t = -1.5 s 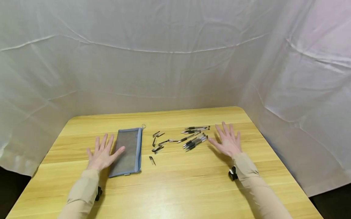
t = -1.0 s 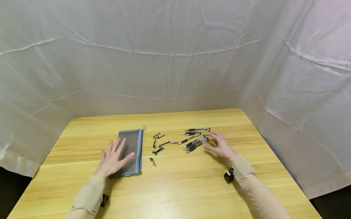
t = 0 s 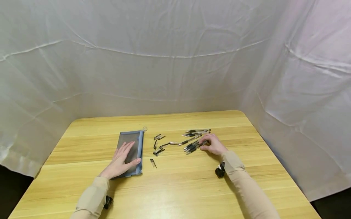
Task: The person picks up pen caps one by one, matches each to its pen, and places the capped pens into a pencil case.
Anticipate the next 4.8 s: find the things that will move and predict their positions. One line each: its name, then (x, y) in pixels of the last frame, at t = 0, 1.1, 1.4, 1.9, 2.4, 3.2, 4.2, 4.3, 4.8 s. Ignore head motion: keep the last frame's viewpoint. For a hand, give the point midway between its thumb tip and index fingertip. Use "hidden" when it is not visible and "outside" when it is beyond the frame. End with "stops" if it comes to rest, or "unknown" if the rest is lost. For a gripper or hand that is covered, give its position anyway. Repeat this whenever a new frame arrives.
clear pen with black grip: (198, 146) (198, 146) (199, 148) (201, 148) (201, 148) (200, 148) (194, 153) (193, 154) (188, 157)
clear pen cap with black clip: (153, 163) (153, 163) (153, 163) (153, 163) (153, 163) (153, 163) (161, 154) (162, 155) (166, 155)
left hand: (138, 151) (138, 151) (140, 152) (149, 157) (155, 163) (155, 164) (161, 155) (162, 155) (164, 155)
right hand: (201, 146) (200, 148) (200, 149) (201, 150) (201, 148) (201, 148) (195, 154) (194, 154) (191, 157)

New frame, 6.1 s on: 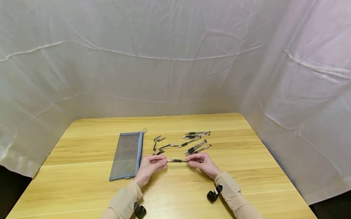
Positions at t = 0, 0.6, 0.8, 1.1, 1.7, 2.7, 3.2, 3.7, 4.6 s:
clear pen with black grip: (185, 161) (183, 164) (184, 165) (184, 166) (184, 164) (182, 169) stops
clear pen cap with black clip: (169, 161) (169, 164) (170, 165) (170, 166) (170, 164) (168, 169) stops
left hand: (167, 160) (169, 164) (169, 164) (170, 165) (170, 164) (167, 170) (167, 170) (165, 164) (165, 163)
right hand: (188, 161) (188, 162) (188, 162) (189, 163) (189, 163) (193, 169) (193, 169) (202, 152) (203, 150)

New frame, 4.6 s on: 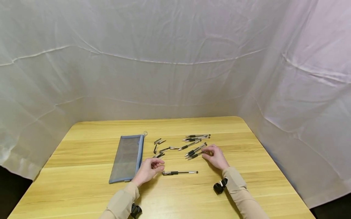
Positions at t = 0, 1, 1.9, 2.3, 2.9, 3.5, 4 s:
left hand: (165, 166) (164, 166) (160, 158) stops

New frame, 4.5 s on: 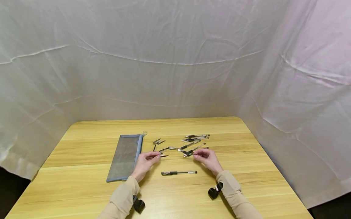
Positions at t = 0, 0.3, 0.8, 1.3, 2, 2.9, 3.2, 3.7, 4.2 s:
clear pen with black grip: (195, 155) (192, 157) (189, 160) (187, 160) (186, 161) (185, 163) (185, 163) (185, 163) (181, 164)
clear pen cap with black clip: (162, 156) (165, 156) (167, 159) (168, 159) (169, 160) (171, 163) (171, 163) (171, 163) (167, 163)
left hand: (162, 156) (163, 156) (165, 158) (167, 158) (167, 159) (169, 163) (170, 163) (170, 163) (166, 163)
right hand: (195, 155) (192, 158) (190, 160) (189, 161) (189, 161) (187, 163) (187, 163) (187, 163) (191, 165)

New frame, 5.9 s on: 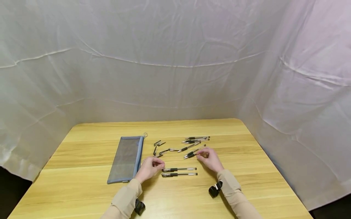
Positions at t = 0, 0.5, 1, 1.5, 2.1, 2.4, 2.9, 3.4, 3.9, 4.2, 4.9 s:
left hand: (166, 165) (165, 165) (166, 166) (165, 166) (160, 158) (159, 157) (158, 157) (157, 158) (158, 158) (159, 157) (162, 157)

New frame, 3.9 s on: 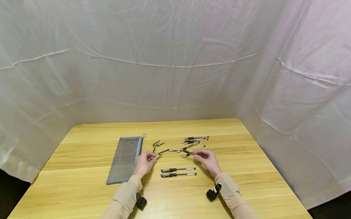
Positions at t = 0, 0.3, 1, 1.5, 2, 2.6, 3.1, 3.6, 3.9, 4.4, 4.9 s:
clear pen with black grip: (194, 155) (194, 155) (191, 157) (188, 159) (187, 160) (186, 160) (185, 161) (184, 161) (184, 161) (184, 162) (181, 162)
clear pen cap with black clip: (158, 157) (159, 156) (163, 158) (166, 158) (167, 159) (168, 159) (170, 161) (170, 161) (169, 161) (170, 161) (166, 161)
left hand: (157, 158) (158, 158) (161, 157) (164, 157) (165, 157) (166, 158) (168, 159) (168, 160) (168, 160) (168, 160) (164, 160)
right hand: (194, 155) (194, 155) (192, 157) (190, 159) (189, 160) (188, 160) (187, 161) (186, 161) (186, 161) (186, 161) (192, 164)

